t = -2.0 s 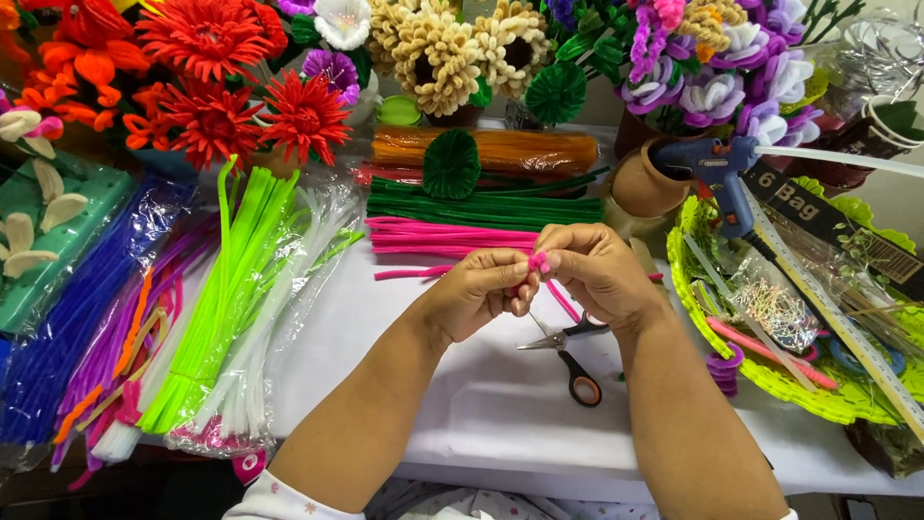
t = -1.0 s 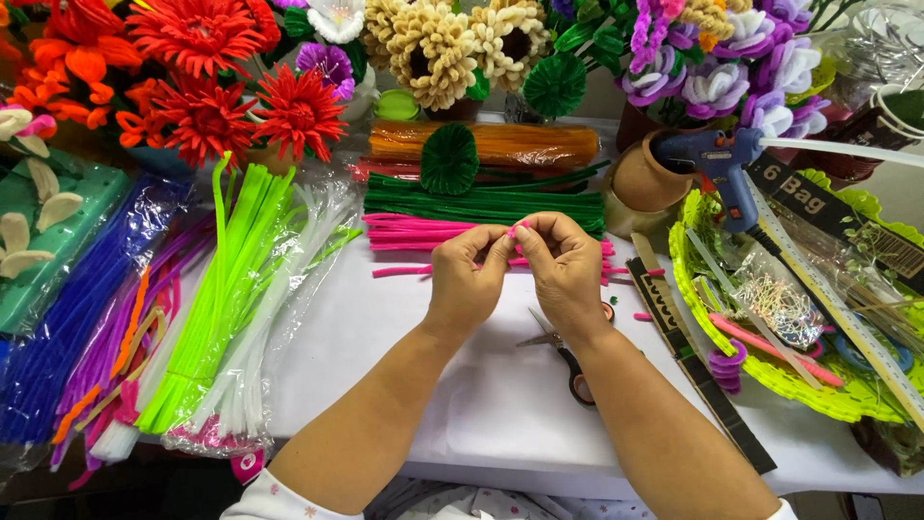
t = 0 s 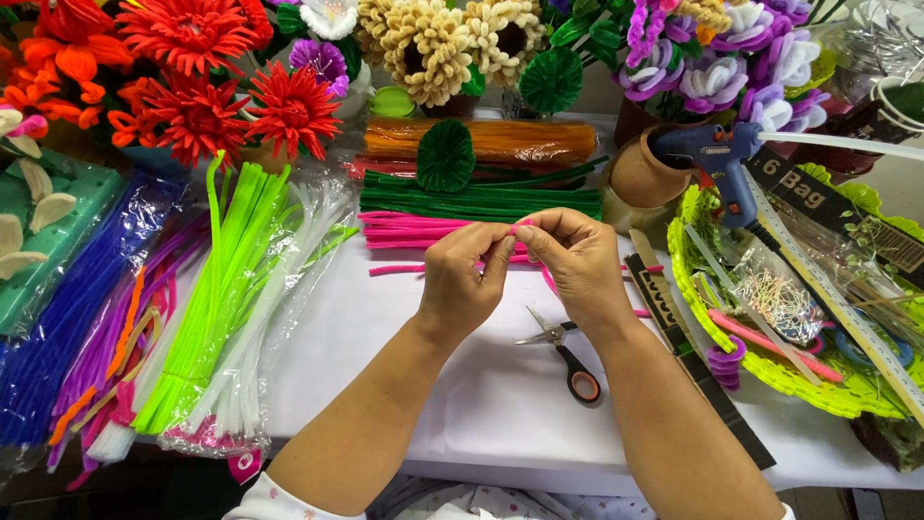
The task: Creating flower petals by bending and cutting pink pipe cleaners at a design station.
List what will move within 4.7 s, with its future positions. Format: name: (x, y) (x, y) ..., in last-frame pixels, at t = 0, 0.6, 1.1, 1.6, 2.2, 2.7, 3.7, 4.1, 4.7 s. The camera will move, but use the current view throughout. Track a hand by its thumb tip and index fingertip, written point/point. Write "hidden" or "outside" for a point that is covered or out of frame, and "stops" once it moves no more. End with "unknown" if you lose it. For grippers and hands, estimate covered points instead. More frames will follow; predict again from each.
pink pipe cleaner petal: (515, 231) (518, 231) (527, 238) (499, 242) (500, 203) (523, 238) (466, 180) (453, 170) (517, 313)
short pink pipe cleaner piece: (550, 283) (550, 283) (550, 283) (550, 283) (550, 283) (550, 283) (550, 283) (543, 287) (560, 260)
left hand: (513, 234)/(519, 241) (515, 233)/(521, 240) (517, 245)/(522, 244) (511, 253)/(514, 245) (505, 220)/(512, 219) (528, 246)/(529, 254) (464, 198)/(469, 203) (453, 192)/(456, 203) (492, 284)/(495, 291)
right hand: (510, 229)/(512, 228) (516, 230)/(516, 228) (531, 238)/(531, 241) (516, 242)/(511, 232) (509, 233)/(511, 223) (529, 218)/(533, 218) (567, 201)/(574, 177) (558, 298)/(565, 306) (564, 273)/(558, 269)

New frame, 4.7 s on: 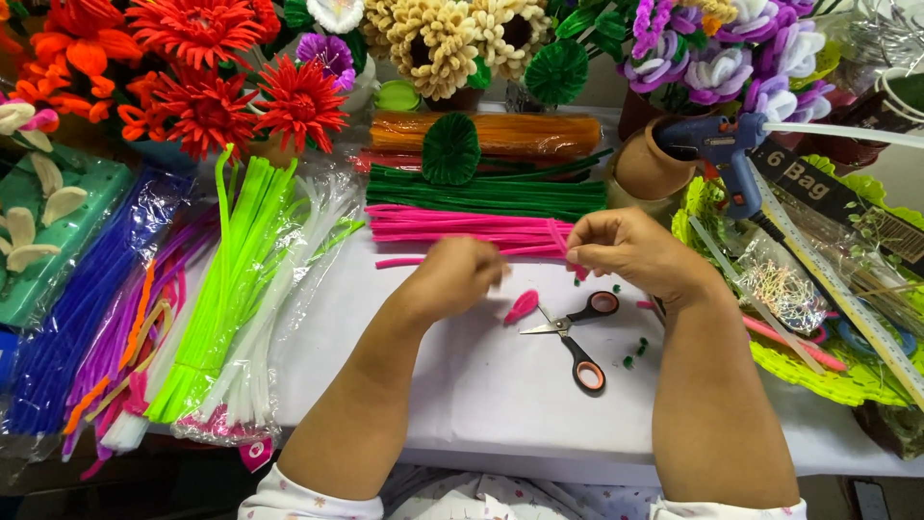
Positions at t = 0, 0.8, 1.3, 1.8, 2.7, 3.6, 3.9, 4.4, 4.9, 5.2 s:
short pink pipe cleaner piece: (566, 248) (534, 232) (554, 282) stops
long pink pipe cleaner: (523, 253) (523, 253) (515, 252) (489, 251) (553, 185) (561, 195) (557, 198) (519, 218) (516, 221) (528, 220)
left hand: (498, 275)/(500, 282) (519, 234)/(523, 228) (421, 254)/(439, 253) (410, 257)/(424, 254) (463, 197)/(469, 171) (507, 234)/(511, 210) (524, 239)/(524, 224) (521, 232)/(511, 219) (513, 231)/(505, 193) (508, 239)/(499, 186)
right hand: (569, 263)/(563, 259) (555, 240)/(554, 228) (545, 252)/(538, 248) (513, 245)/(518, 243) (603, 181)/(593, 182) (567, 198)/(558, 190) (563, 202)/(559, 196) (526, 230)/(527, 223) (525, 231)/(521, 222) (539, 224)/(533, 216)

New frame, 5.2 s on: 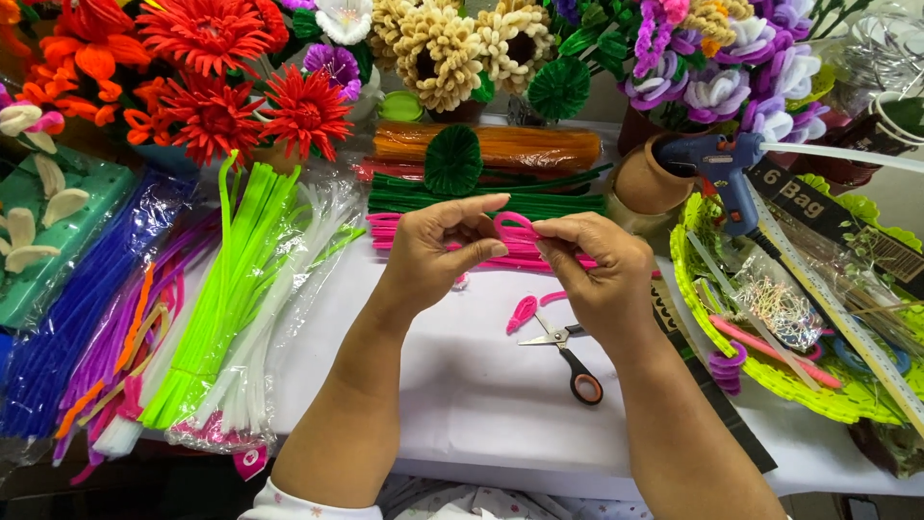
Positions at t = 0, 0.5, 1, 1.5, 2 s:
long pink pipe cleaner: (534, 234) (520, 238) stops
left hand: (510, 251)/(503, 198) (511, 247)/(512, 217) (512, 244)/(511, 222) stops
right hand: (542, 237)/(536, 228) (534, 240)/(526, 231) (528, 241)/(524, 237) (524, 244)/(520, 239) (524, 248)/(527, 236)

